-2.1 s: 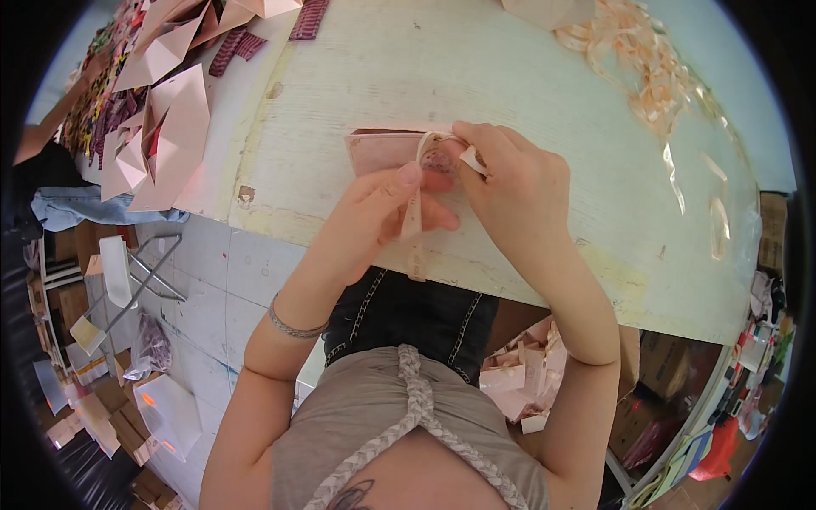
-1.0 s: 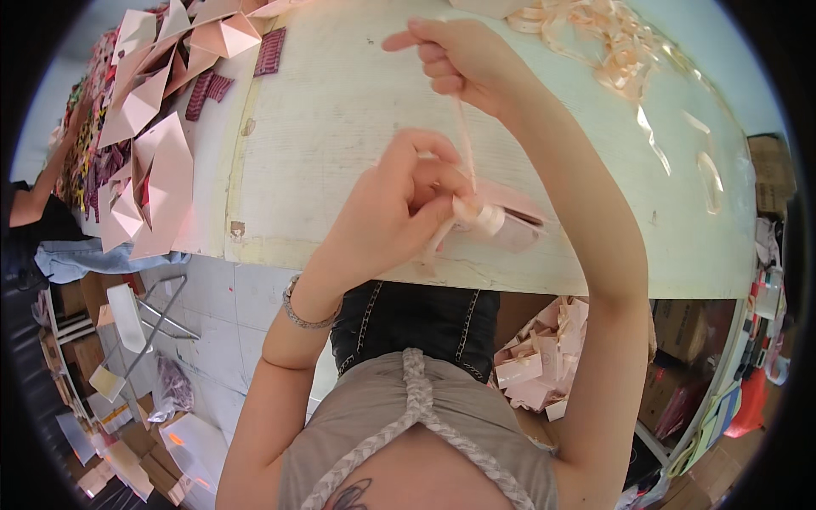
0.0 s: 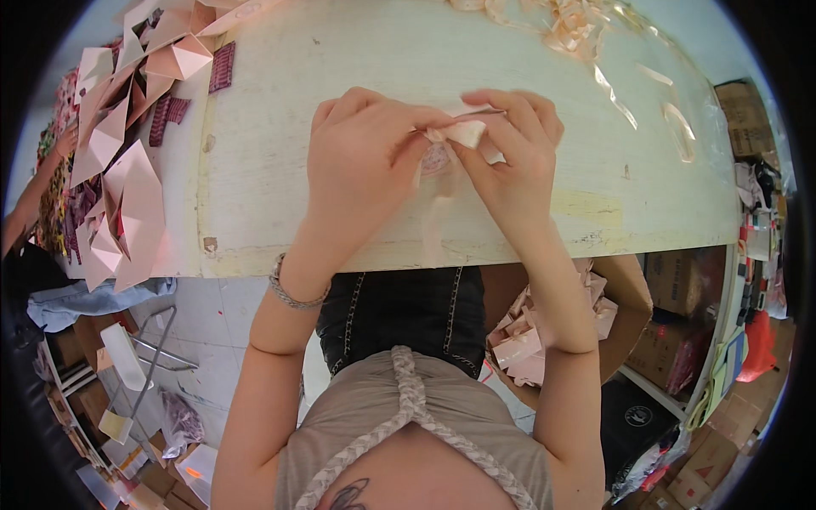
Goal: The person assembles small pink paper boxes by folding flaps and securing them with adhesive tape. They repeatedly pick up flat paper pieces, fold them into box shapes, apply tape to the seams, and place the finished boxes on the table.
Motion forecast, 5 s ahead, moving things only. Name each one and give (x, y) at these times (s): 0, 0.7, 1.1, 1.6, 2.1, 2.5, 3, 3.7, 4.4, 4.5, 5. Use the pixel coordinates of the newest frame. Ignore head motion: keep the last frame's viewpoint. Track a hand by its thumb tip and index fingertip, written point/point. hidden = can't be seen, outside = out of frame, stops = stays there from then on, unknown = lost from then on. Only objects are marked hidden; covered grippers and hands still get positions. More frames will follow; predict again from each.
pink paper gift box with oval label: (436, 147) (420, 147) (426, 145) (412, 156) (415, 159) (394, 164) (75, 257) hidden hidden hidden hidden
pink paper gift box with red sweets: (134, 217) (134, 217) (134, 217) (134, 217) (134, 217) (134, 217) (134, 217) (231, 185) (434, 71) (453, 106) (478, 198)
pink paper gift box with mixed sweets: (97, 242) (97, 242) (97, 242) (97, 242) (97, 242) (97, 242) (97, 242) (162, 188) (317, 44) stops
pink paper gift box with purple sweets: (105, 134) (105, 134) (105, 134) (105, 134) (105, 134) (105, 134) (105, 134) (105, 134) (190, 115) (194, 120) (194, 120)
cream satin ribbon: (456, 133) (448, 136) (441, 126) (417, 137) (423, 146) (414, 146) hidden hidden hidden hidden hidden
left hand: (415, 134)/(429, 113) (414, 141)/(418, 104) (420, 135)/(420, 126) (376, 145)/(367, 145) (360, 155)/(343, 153) (358, 176)/(331, 135) (81, 253)/(66, 260) (133, 203)/(129, 231) (240, 90)/(225, 84) (322, 116)/(312, 87) (468, 190)/(469, 130)
right hand: (455, 129)/(458, 111) (437, 133)/(446, 127) (453, 138)/(455, 122) (462, 126)/(464, 123) (472, 122)/(484, 125) (461, 151)/(469, 123) (343, 216)/(285, 172) (287, 218)/(261, 215) (503, 144)/(470, 115) (520, 184)/(491, 157) (515, 237)/(530, 214)

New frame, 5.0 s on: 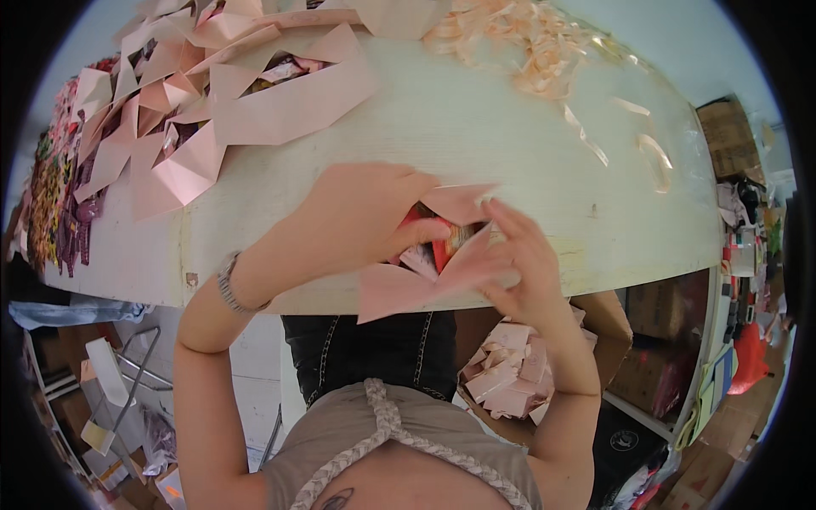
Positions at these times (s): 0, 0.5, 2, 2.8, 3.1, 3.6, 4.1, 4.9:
pink paper gift box with red sweets: (431, 249) (403, 220) (355, 179) (352, 184) (354, 186) (356, 182) (355, 188) (357, 198)
cream satin ribbon: hidden hidden (470, 130) (430, 174) (427, 180) (415, 183) (418, 189) (596, 231)
left hand: (423, 240)/(427, 181) (353, 244)/(378, 200) (336, 212)/(329, 176) (343, 217)/(342, 200) (345, 215)/(342, 195) (344, 219)/(346, 197) (341, 221)/(343, 190) (332, 227)/(331, 180)
right hand: (473, 282)/(487, 260) (406, 219)/(407, 190) (414, 211)/(411, 189) (352, 189)/(362, 198) (359, 213)/(367, 194) (376, 219)/(366, 195) (367, 248)/(364, 229) (659, 316)/(652, 245)

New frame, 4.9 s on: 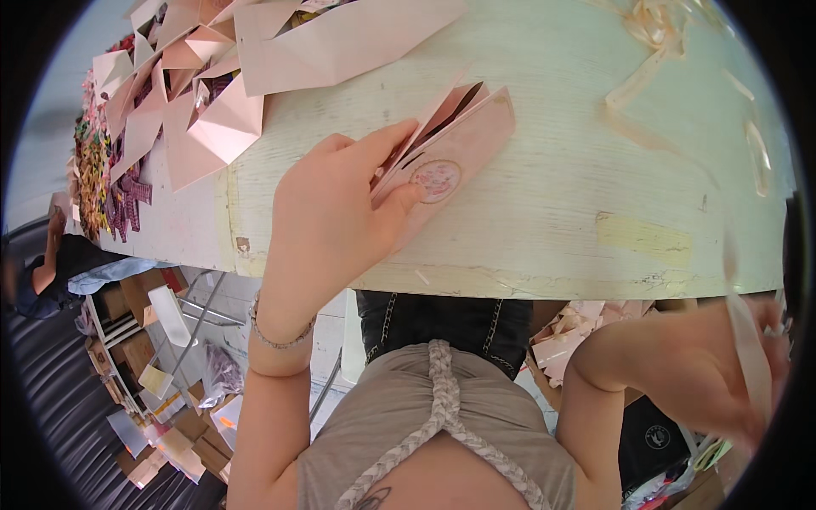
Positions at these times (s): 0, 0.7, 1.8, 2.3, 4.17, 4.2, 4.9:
pink paper gift box with red sweets: (440, 156) (443, 148) (444, 151) (434, 155) (378, 257) (385, 255) (365, 202)
cream satin ribbon: (733, 280) (463, 235) (446, 231) (454, 239) (397, 265) (404, 263) (366, 194)
left hand: (407, 191)/(405, 131) (409, 202)/(407, 140) (414, 200)/(408, 142) (404, 199)/(408, 152) (399, 203)/(426, 181) (404, 213)/(428, 194) (220, 168)/(252, 148)
right hand: (745, 416)/(777, 340) (435, 186)/(438, 204) (432, 177)/(430, 186) (420, 171)/(427, 190) (463, 347)/(445, 332) (455, 376)/(438, 352) (564, 96)/(549, 96)

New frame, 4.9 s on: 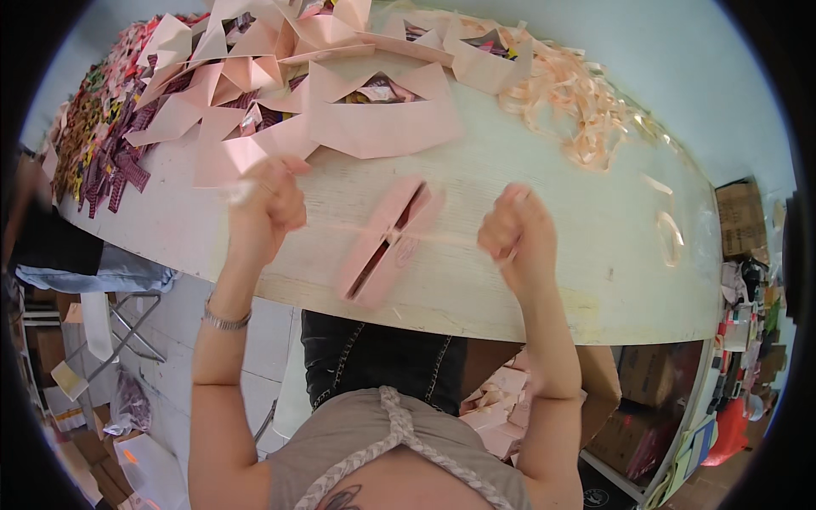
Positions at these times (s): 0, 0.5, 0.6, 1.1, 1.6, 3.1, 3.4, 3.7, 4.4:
pink paper gift box with red sweets: (390, 240) (403, 248) (402, 251) (395, 251) (356, 250) (385, 244) (435, 259) (494, 237) (469, 226)
cream satin ribbon: (393, 235) (395, 261) (394, 256) (393, 242) (358, 239) (373, 220) (434, 238) (461, 192) (463, 214)
left hand: (287, 179)/(312, 177) (402, 273)/(370, 264) (400, 272)/(361, 263) (379, 238)/(346, 236) (402, 422)/(410, 376) (372, 234)/(369, 221) (417, 248)/(405, 206) (420, 211)/(422, 189) (438, 217)/(456, 207)
right hand: (519, 198)/(510, 198) (398, 262)/(421, 265) (399, 263)/(422, 269) (410, 253)/(422, 257) (383, 244)/(383, 228) (419, 156)/(410, 165) (382, 94)/(366, 102) (373, 242)/(354, 216) (459, 251)/(462, 245)

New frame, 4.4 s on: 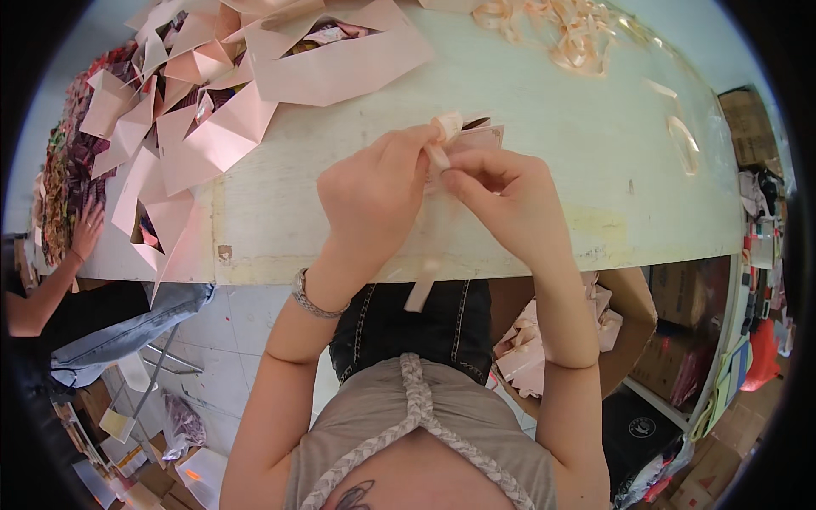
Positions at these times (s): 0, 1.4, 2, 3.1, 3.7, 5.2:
pink paper gift box with red sweets: (453, 150) (420, 160) (425, 166) hidden hidden hidden
pink paper gift box with mixed sweets: (337, 54) (337, 54) (337, 54) (408, 152) (430, 133) (383, 157)
cream satin ribbon: (442, 138) (427, 153) (427, 164) hidden hidden hidden
left hand: (414, 148)/(430, 131) (412, 157)/(411, 144) (374, 178)/(359, 195) (401, 196)/(392, 112) (415, 216)/(410, 110) (359, 179)/(367, 123)
right hand: (447, 181)/(450, 173) (445, 161)/(443, 143) (484, 145)/(488, 146) (433, 157)/(425, 141) (430, 218)/(396, 208) (593, 149)/(593, 143)

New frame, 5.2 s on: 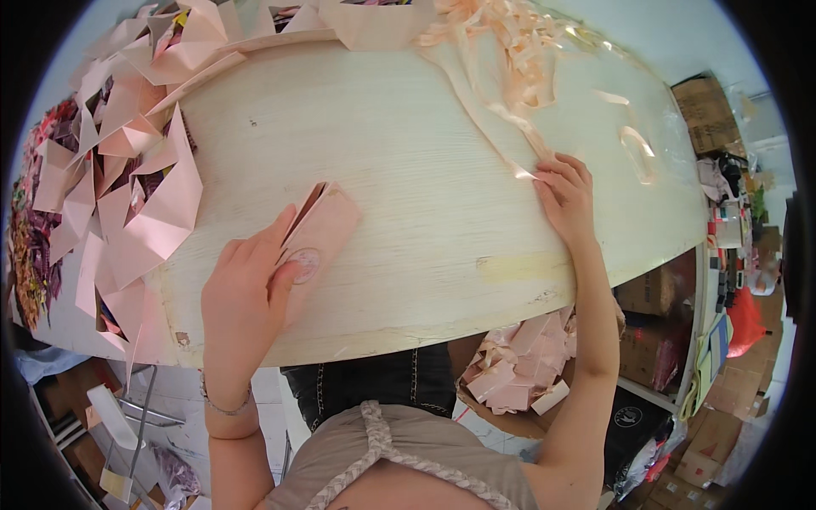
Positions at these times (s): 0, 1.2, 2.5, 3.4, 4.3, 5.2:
pink paper gift box with mixed sweets: (310, 242) (299, 233) (295, 271) (300, 343) (274, 287) (282, 281)
cream satin ribbon: (516, 166) (321, 269) (305, 256) (245, 264) (275, 230) (286, 251)
left hand: (290, 266)/(288, 209) (300, 279)/(281, 241) (256, 255)/(269, 249) (299, 246)/(280, 192) (221, 275)/(219, 249) (271, 280)/(249, 259)
right hand: (539, 181)/(539, 175) (314, 258)/(328, 251) (346, 281)/(350, 248) (201, 304)/(194, 288) (342, 185)/(309, 169) (318, 258)/(318, 235)

